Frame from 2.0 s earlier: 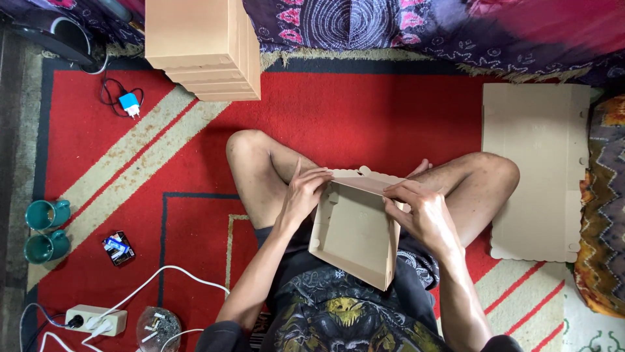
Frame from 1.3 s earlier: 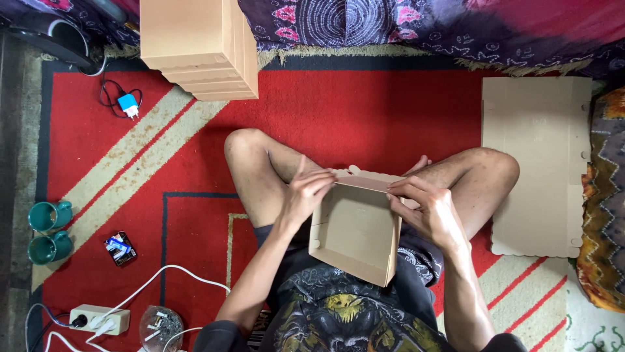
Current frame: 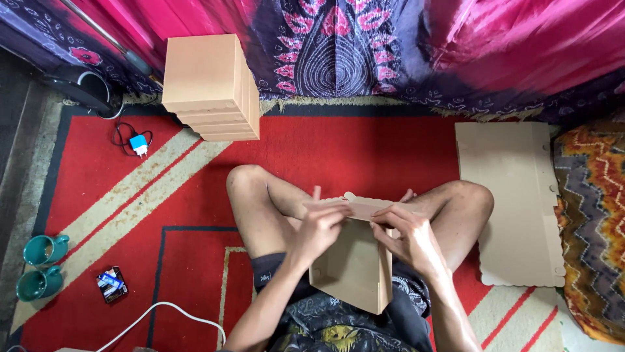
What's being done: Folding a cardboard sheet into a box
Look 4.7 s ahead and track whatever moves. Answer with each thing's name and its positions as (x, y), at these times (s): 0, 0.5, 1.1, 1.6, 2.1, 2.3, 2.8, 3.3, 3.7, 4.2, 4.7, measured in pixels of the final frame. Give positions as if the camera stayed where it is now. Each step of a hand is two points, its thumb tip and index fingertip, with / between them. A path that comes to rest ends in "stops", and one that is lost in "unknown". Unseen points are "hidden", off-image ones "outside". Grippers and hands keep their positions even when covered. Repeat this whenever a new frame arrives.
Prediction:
partly folded brown cardboard box: (353, 254) (356, 249) (343, 247) (347, 252) (348, 254) (346, 253) (348, 248) (348, 251) (349, 247) (350, 245) (350, 241)
left hand: (343, 217)/(352, 215) (324, 207)/(326, 209) (365, 209)/(368, 207) (326, 209)/(327, 206) (352, 218)/(356, 218) (320, 213)/(323, 213) (365, 213)/(368, 213) (317, 210)/(319, 208) (365, 213)/(369, 212) (325, 208)/(324, 207) (356, 211)/(358, 208)
right hand: (373, 226)/(371, 224) (384, 216)/(381, 215) (375, 211)/(370, 210) (381, 223)/(376, 221) (376, 224)/(373, 223) (375, 225)/(371, 225) (374, 219)/(373, 218) (376, 221)/(372, 220) (375, 216)/(371, 214) (382, 214)/(378, 212) (382, 208)/(380, 205)

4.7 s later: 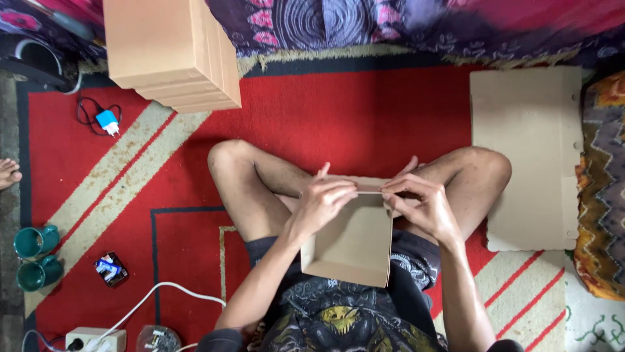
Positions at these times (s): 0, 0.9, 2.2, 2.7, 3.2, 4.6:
partly folded brown cardboard box: (348, 231) (430, 215) (571, 292) (611, 304) (601, 293) (589, 242)
left hand: (354, 195)/(356, 191) (406, 178)/(408, 174) (573, 249)/(582, 249) (603, 251)/(615, 257) (606, 267)/(615, 270) (620, 241)/(620, 243)
right hand: (383, 196)/(381, 193) (471, 199)/(468, 191) outside outside outside outside

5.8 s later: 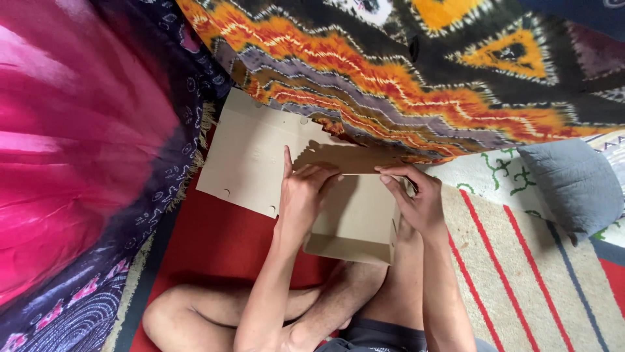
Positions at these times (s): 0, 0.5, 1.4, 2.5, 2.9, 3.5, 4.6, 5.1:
partly folded brown cardboard box: (353, 207) (351, 199) (360, 205) (364, 206) (362, 201) (352, 208) (369, 205) (363, 216)
left hand: (342, 177)/(340, 173) (347, 173)/(351, 172) (344, 176)/(348, 173) (344, 173)/(348, 169) (357, 174)/(360, 171) (359, 182)/(359, 181) (343, 177)/(344, 175) (360, 182)/(365, 179)
right hand: (380, 176)/(379, 174) (371, 173)/(367, 167) (380, 178)/(378, 170) (388, 179)/(386, 171) (369, 178)/(367, 171) (384, 184)/(381, 175) (363, 178)/(358, 172) (392, 180)/(386, 178)

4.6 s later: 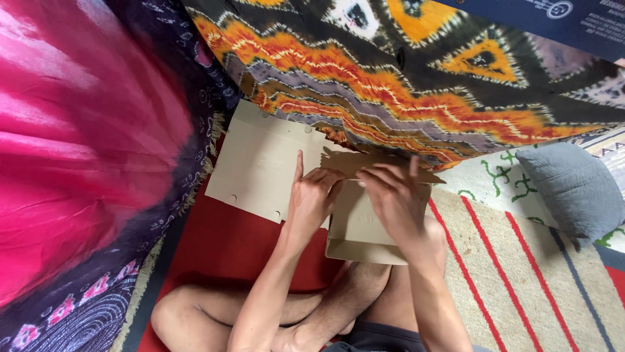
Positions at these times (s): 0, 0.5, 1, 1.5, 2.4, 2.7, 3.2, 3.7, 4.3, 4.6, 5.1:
partly folded brown cardboard box: (370, 209) (364, 220) (365, 221) (367, 215) (352, 223) (359, 224) (357, 221) (356, 227) (348, 223) stops
left hand: (345, 182)/(346, 180) (361, 187)/(366, 185) (336, 183)/(337, 181) (338, 186)/(341, 182) (331, 189)/(333, 189) (323, 193)/(325, 190) (322, 193)/(324, 191) (370, 194)/(372, 191) (315, 197)/(318, 193) (312, 198)/(316, 195) (358, 194)/(362, 191)
right hand: (364, 183)/(359, 178) (392, 186)/(387, 184) (399, 187)/(399, 181) (362, 187)/(358, 180) (384, 189)/(381, 185) (384, 189)/(380, 182) (380, 189)/(375, 183) (385, 192)/(380, 189) (353, 190)/(349, 185) (342, 192)/(336, 185) (371, 189)/(369, 187)

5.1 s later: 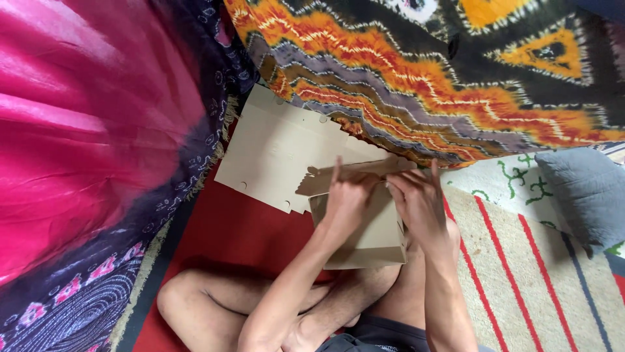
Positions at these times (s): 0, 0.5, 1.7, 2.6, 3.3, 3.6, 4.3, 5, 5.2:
left hand: (373, 187)/(378, 185) (331, 188)/(333, 185) (338, 189)/(341, 186) (321, 190)/(324, 189) (319, 187)/(319, 185) (334, 194)/(334, 192) (353, 197)/(357, 192) (317, 194)/(318, 192) (324, 196)/(325, 193)
right hand: (387, 183)/(386, 181) (400, 185)/(399, 179) (390, 190)/(387, 184) (387, 186)/(384, 183) (396, 188)/(395, 183) (368, 194)/(362, 186) (384, 195)/(382, 189) (392, 192)/(388, 184) (350, 189)/(346, 189)

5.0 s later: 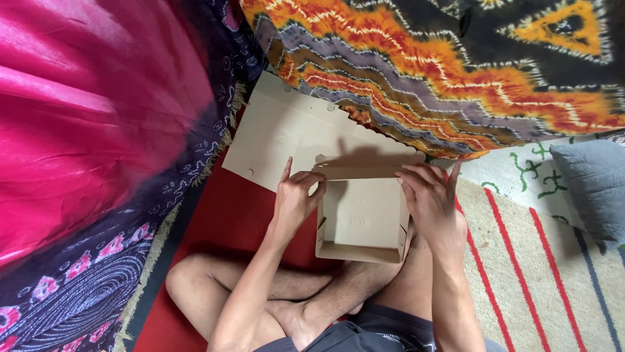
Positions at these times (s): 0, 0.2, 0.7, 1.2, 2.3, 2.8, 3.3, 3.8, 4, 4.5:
left hand: (324, 183)/(325, 181) (331, 185)/(332, 182) (319, 187)/(321, 185) (372, 188)/(375, 186) (322, 190)/(325, 187) (363, 192)/(367, 189) (321, 191)/(323, 189) (319, 190)/(320, 187) (344, 190)/(347, 188) (338, 190)/(339, 188)
right hand: (400, 183)/(396, 175) (358, 179)/(353, 178) (400, 191)/(393, 182) (390, 190)/(386, 186) (390, 189)/(389, 183) (389, 188)/(385, 182) (358, 186)/(355, 181) (392, 190)/(391, 182) stops

